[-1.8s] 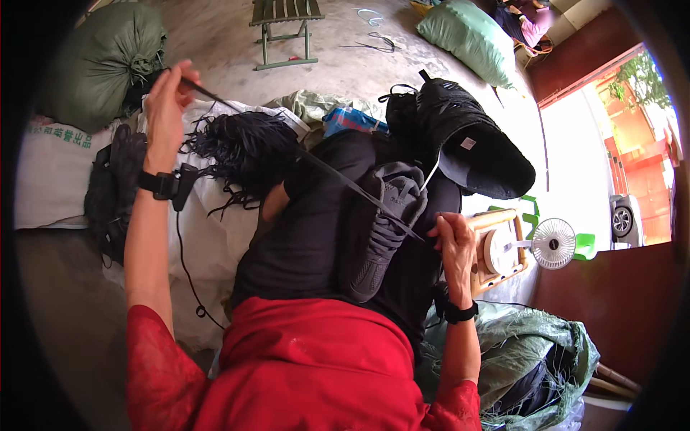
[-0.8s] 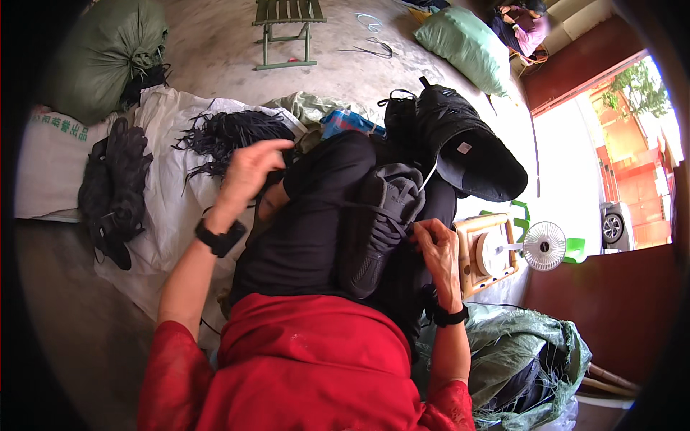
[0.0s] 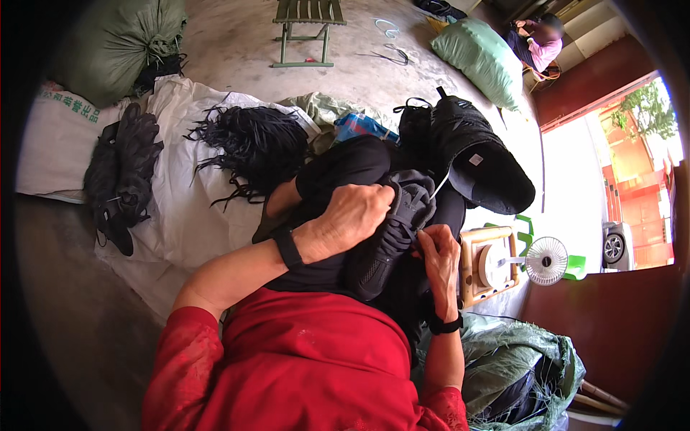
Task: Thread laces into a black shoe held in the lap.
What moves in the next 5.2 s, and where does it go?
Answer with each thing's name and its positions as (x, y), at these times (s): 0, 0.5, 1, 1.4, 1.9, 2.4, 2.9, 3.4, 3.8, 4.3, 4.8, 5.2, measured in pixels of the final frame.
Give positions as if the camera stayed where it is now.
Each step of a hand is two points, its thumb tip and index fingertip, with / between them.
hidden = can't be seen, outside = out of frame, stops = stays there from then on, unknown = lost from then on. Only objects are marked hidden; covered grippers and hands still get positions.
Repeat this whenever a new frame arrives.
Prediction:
black shoelace: (399, 223) (403, 218) (415, 222) (457, 214) (440, 224) (405, 221) (436, 224) (443, 219) (443, 229) (446, 223) (492, 237) (418, 228)
left hand: (384, 207)/(382, 205) (383, 215)/(390, 206) (391, 230)/(390, 219) (405, 247)/(402, 235) (392, 207)/(392, 199) (413, 192)/(403, 200) (396, 244)/(398, 216) (395, 214)/(394, 208) (387, 216)/(391, 212) (370, 208)/(378, 207) (438, 239)/(444, 231) (293, 93)/(303, 94)
right hand: (421, 232)/(422, 235) (424, 234)/(430, 219) (457, 203)/(445, 206) (584, 172)/(570, 175) (547, 240)/(541, 243) (427, 227)/(423, 221) (555, 224)/(550, 220) (583, 235)/(577, 224) (571, 222)/(565, 214) (597, 223)/(592, 215) (653, 240)/(646, 221) (529, 268)/(526, 263)

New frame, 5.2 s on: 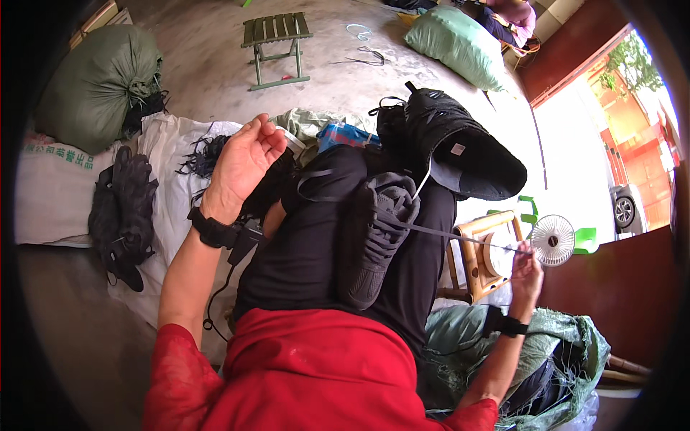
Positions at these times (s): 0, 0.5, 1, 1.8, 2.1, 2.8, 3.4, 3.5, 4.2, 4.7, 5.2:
black shoelace: (415, 227) (398, 224) (358, 202) (353, 200) (379, 215) (389, 224) (385, 223) (385, 221) (408, 219) (394, 237) (399, 224)
left hand: (256, 119)/(266, 118) (344, 212)/(354, 199) (257, 150)/(261, 147) (192, 133)/(199, 126) (352, 188)/(354, 184) (366, 209)/(362, 208) (373, 217)/(375, 212) (362, 219)/(365, 210) (380, 241)/(378, 221) (377, 232)/(379, 224) (375, 241)/(376, 231)
right hand: (534, 252)/(530, 246) (450, 225)/(446, 222) (416, 235)/(413, 240) (412, 232)/(413, 236) (414, 230)/(414, 235) (414, 231)/(414, 236) (414, 230)/(414, 210) (421, 237)/(422, 218) (482, 184)/(471, 182) (521, 249)/(515, 249) (427, 219)/(425, 210)

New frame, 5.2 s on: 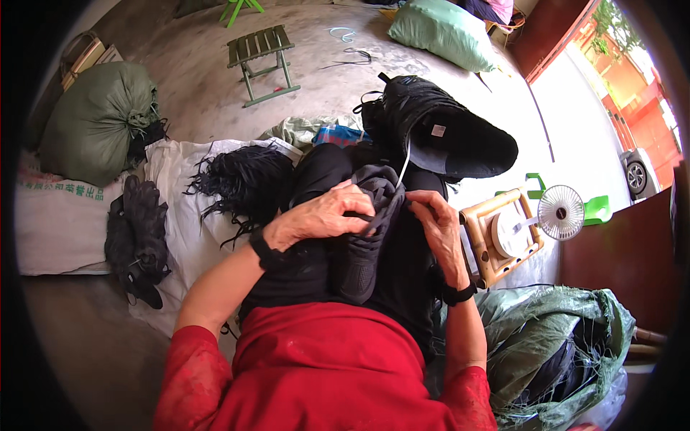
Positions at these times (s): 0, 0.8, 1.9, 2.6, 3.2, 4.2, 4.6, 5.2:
black shoe upper: (368, 231) (370, 230) (364, 234) (378, 228) (405, 227) (448, 152) stops
black shoelace: (388, 213) (427, 209) (353, 201) (384, 205) (413, 206) hidden hidden hidden
stack of black shoe uppers: (442, 127) (442, 127) (442, 127) (442, 127) (446, 125) (420, 125) (420, 125) (405, 138)
black shoe upper: hidden hidden hidden hidden hidden (370, 212) (365, 209) (373, 198)
left hand: (363, 232)/(364, 222) (396, 229)/(389, 215) (348, 208)/(350, 196) (360, 208)/(358, 195) (432, 141)/(399, 93) (363, 190)/(348, 196) (336, 169)/(343, 193) (445, 250)/(411, 160)
right hand: (415, 204)/(412, 196) (439, 171)/(426, 163) (367, 209)/(362, 201) (419, 254)/(428, 221) (416, 303)/(416, 263) (415, 214)/(422, 195) (389, 189)/(383, 185) (483, 183)/(469, 179)

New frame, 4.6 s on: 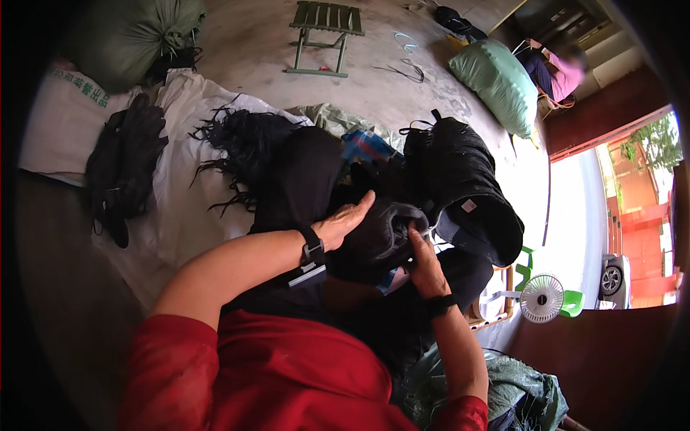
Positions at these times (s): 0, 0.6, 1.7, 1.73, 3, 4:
stack of black shoe uppers: (458, 175) (459, 195) (434, 158) stops
black shoe upper: (383, 237) (387, 223) (402, 242) (403, 248) (401, 245) (397, 238)
left hand: (375, 190)/(363, 209) (471, 324)/(485, 243) (395, 227)/(394, 172) (408, 224)/(407, 178) (407, 265)/(415, 241) (420, 174)/(416, 176)
right hand: (416, 230)/(407, 220) (496, 255)/(483, 245) (440, 218)/(424, 221) (441, 220)/(425, 223) (448, 206)/(436, 192) (430, 194)/(427, 170)

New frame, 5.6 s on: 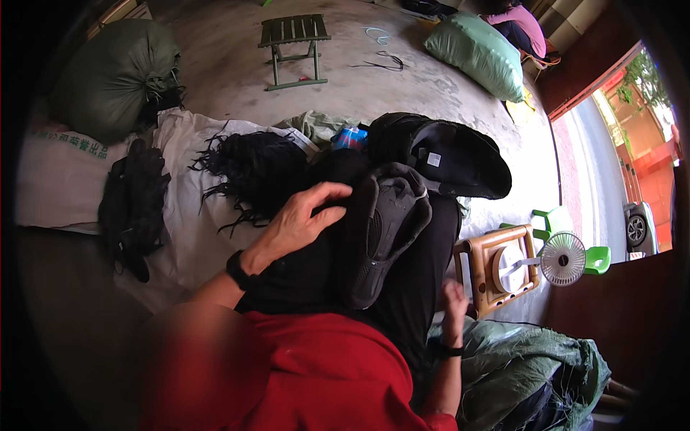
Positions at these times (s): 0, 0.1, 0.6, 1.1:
left hand: (343, 212)/(350, 192) (340, 220)/(349, 206) (403, 211)/(412, 197) (408, 210)/(417, 188)
right hand: (442, 287)/(440, 284) (423, 310)/(415, 311) (408, 329)/(400, 330) (419, 322)/(413, 321)

